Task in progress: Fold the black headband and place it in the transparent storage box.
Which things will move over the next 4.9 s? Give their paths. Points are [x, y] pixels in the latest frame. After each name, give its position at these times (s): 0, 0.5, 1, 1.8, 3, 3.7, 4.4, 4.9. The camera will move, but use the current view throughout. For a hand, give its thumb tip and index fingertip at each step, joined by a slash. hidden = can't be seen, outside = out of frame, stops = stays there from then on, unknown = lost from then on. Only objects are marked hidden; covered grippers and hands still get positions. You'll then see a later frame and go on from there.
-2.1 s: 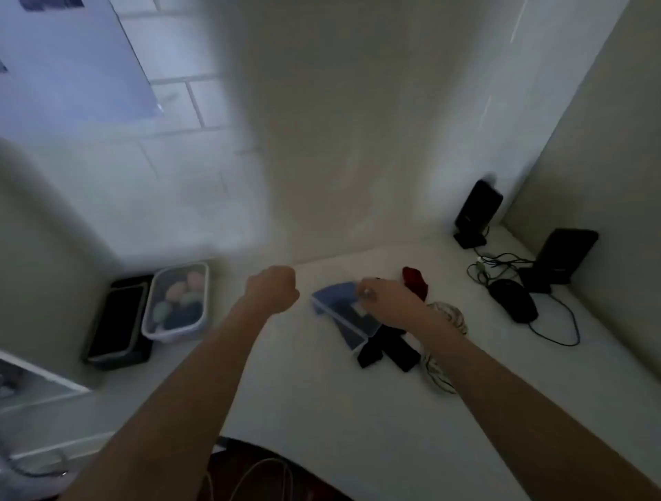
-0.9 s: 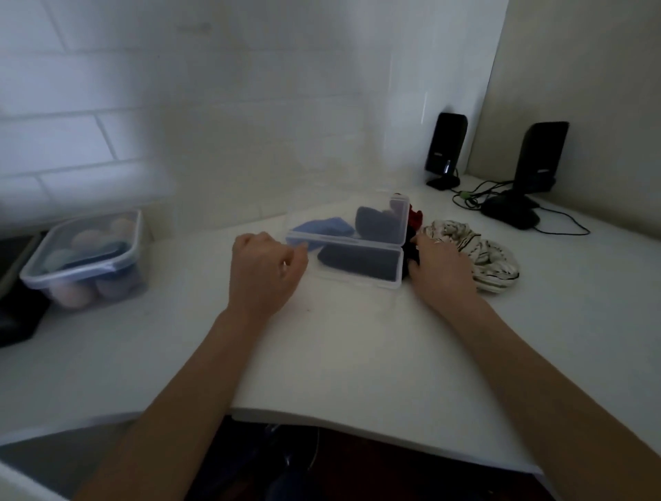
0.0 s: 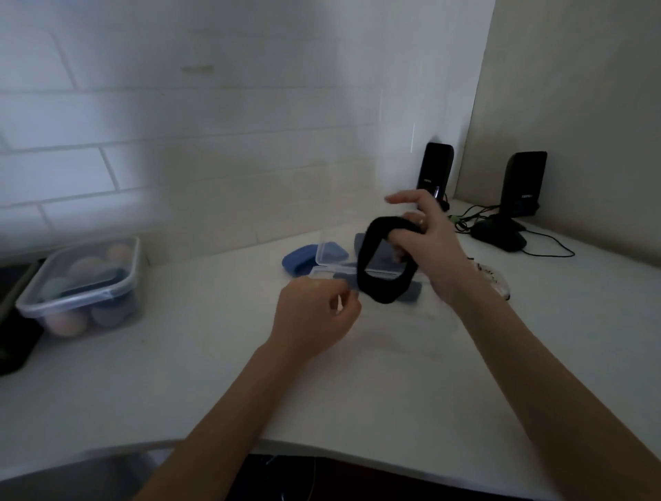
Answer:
black fabric hair band: [387, 259] [360, 270] [352, 240] [372, 240] [351, 234] [342, 253] [349, 255] [345, 245]
left hand: [352, 291]/[336, 312] [354, 236]/[356, 219] [359, 252]/[363, 233] [378, 278]/[381, 249] [327, 238]/[335, 221] [338, 241]/[342, 215] [337, 228]/[360, 222] [339, 227]/[351, 215]
right hand: [385, 234]/[384, 204] [356, 222]/[348, 217] [358, 235]/[363, 186] [371, 216]/[363, 219] [347, 244]/[341, 226] [337, 255]/[338, 267] [342, 243]/[349, 247] [351, 241]/[349, 240]

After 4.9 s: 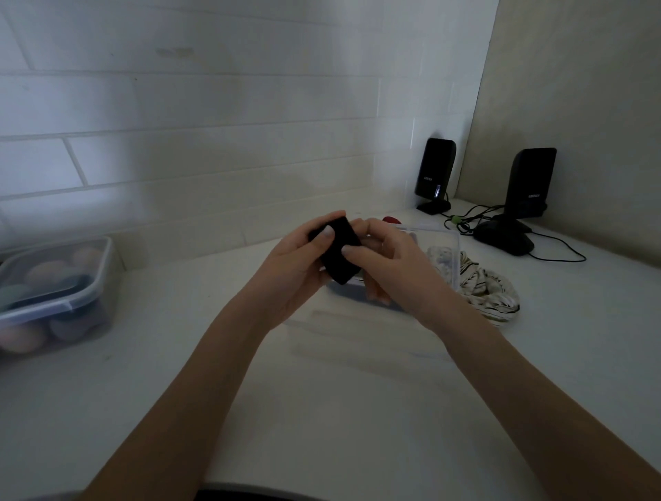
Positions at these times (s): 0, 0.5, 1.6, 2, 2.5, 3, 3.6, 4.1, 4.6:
transparent storage box with hinged lid: [376, 308] [376, 308] [376, 308] [376, 308] [384, 299] [376, 297] [374, 297] [373, 298] [371, 292]
black fabric hair band: [338, 250] [338, 275] [351, 278] [348, 281] [326, 310] [315, 328] [305, 325] [304, 330] [305, 331]
left hand: [331, 230]/[345, 216] [337, 233]/[343, 212] [365, 269]/[361, 219] [368, 270]/[365, 224] [329, 242]/[331, 260] [315, 259]/[325, 274] [314, 259]/[324, 275] [310, 263]/[318, 279] [313, 264]/[323, 276]
right hand: [344, 246]/[342, 244] [336, 235]/[336, 244] [346, 233]/[345, 240] [348, 232]/[348, 254] [324, 269]/[333, 269] [322, 299]/[347, 300] [311, 321]/[326, 309] [313, 322]/[303, 316] [323, 323]/[304, 318]

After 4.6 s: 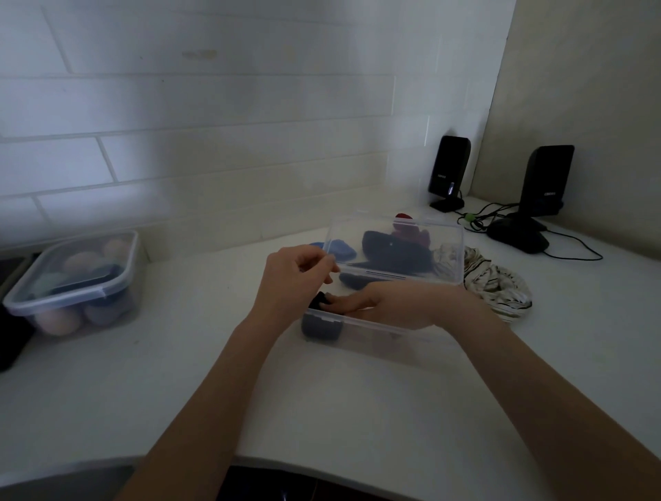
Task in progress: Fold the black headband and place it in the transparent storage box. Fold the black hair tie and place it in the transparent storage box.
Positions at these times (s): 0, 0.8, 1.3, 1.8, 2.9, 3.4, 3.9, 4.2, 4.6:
black fabric hair band: [397, 252] [394, 251] [483, 223] [385, 254] [344, 254] [351, 258] [355, 264] [371, 252] [366, 250]
left hand: [327, 258]/[338, 270] [323, 257]/[331, 267] [332, 259]/[336, 270] [335, 238]/[338, 215] [361, 261]/[362, 240] [369, 275]/[366, 257] [365, 272]/[367, 283] [370, 287]/[375, 273] [365, 282]/[369, 273]
right hand: [337, 314]/[319, 309] [422, 271]/[414, 252] [484, 200]/[488, 203] [398, 219]/[384, 186] [362, 243]/[357, 224] [346, 249]/[344, 234] [344, 260]/[331, 237] [372, 231]/[364, 222] [364, 238]/[360, 222]

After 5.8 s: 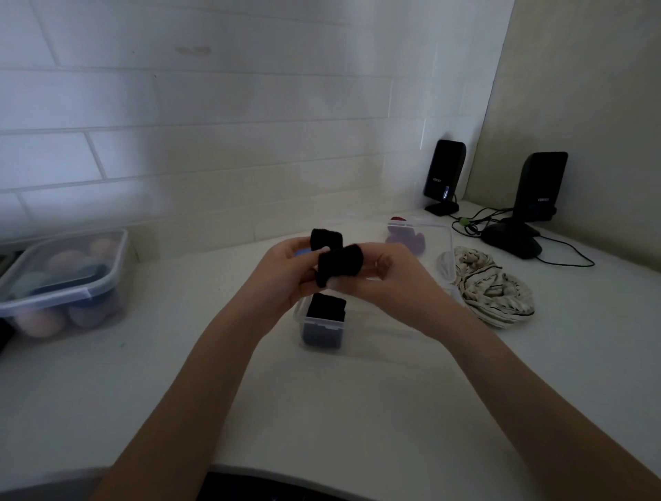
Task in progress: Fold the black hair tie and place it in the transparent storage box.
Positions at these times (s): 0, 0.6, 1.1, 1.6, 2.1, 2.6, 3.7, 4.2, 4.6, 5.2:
black fabric hair band: [335, 256] [345, 262] [349, 263] [352, 261] [357, 268] [361, 281] [358, 323] stops
left hand: [327, 252]/[336, 241] [334, 253]/[354, 243] [335, 245]/[357, 241] [354, 273]/[360, 247] [359, 276]/[367, 261] [358, 292]/[366, 271] [343, 262]/[335, 281] [344, 264]/[337, 282] [344, 271]/[339, 292] [350, 270]/[346, 291]
right hand: [325, 281]/[319, 261] [337, 255]/[343, 258] [343, 248]/[347, 259] [341, 247]/[359, 244] [352, 240]/[365, 254] [349, 249]/[345, 251] [360, 305]/[380, 304] [344, 307]/[358, 306] [338, 334]/[355, 315] [351, 319]/[347, 307]

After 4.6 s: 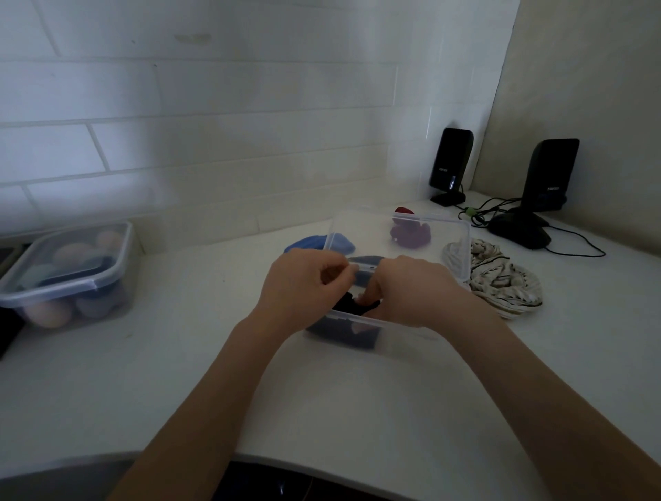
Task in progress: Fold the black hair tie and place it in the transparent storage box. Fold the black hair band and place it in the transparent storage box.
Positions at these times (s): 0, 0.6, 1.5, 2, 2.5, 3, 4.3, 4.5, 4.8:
transparent storage box with hinged lid: [389, 285] [390, 286] [376, 284] [374, 286] [372, 281] stops
black fabric hair band: [360, 320] [360, 318] [347, 303] stops
black fabric hair band: [369, 270] [369, 270] [369, 270] [395, 280] [432, 258] [439, 229] [366, 227] [364, 224] [379, 209]
left hand: [348, 262]/[343, 282] [354, 261]/[350, 282] [352, 264]/[348, 268] [339, 251]/[336, 257] [342, 253]/[337, 264] [354, 243]/[347, 230] [382, 198]/[374, 211] [374, 188]/[365, 204] [376, 205]/[381, 199]
right hand: [343, 325]/[359, 306] [356, 309]/[351, 298] [466, 233]/[457, 221] [417, 292]/[417, 286] [450, 231]/[455, 239] [445, 194]/[426, 198] [374, 229]/[389, 218] [367, 241]/[383, 236] [386, 216]/[395, 225]

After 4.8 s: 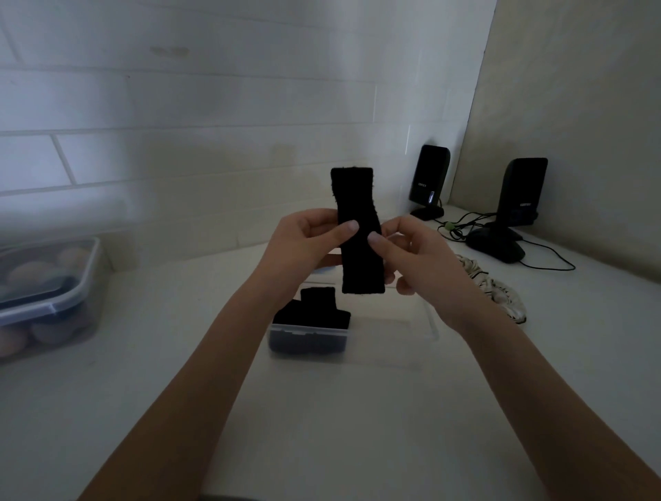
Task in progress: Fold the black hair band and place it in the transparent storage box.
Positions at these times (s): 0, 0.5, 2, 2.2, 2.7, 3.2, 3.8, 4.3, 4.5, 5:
black fabric hair band: [358, 230] [362, 242] [349, 234] [359, 236] [365, 239] [364, 241] [369, 258] [374, 279] [374, 292] [370, 333]
left hand: [357, 223]/[362, 216] [368, 243]/[369, 221] [344, 226]/[337, 210] [355, 242]/[363, 219] [357, 245]/[367, 217] [364, 247]/[368, 226] [375, 267]/[371, 240] [371, 258]/[366, 244] [372, 270]/[365, 235] [360, 299]/[356, 300]
right hand: [366, 234]/[375, 243] [370, 232]/[375, 221] [356, 253]/[350, 250] [367, 234]/[362, 242] [370, 224]/[381, 239] [367, 230]/[388, 216] [368, 231]/[370, 229] [365, 245]/[360, 244] [366, 260]/[360, 260] [366, 299]/[367, 302]

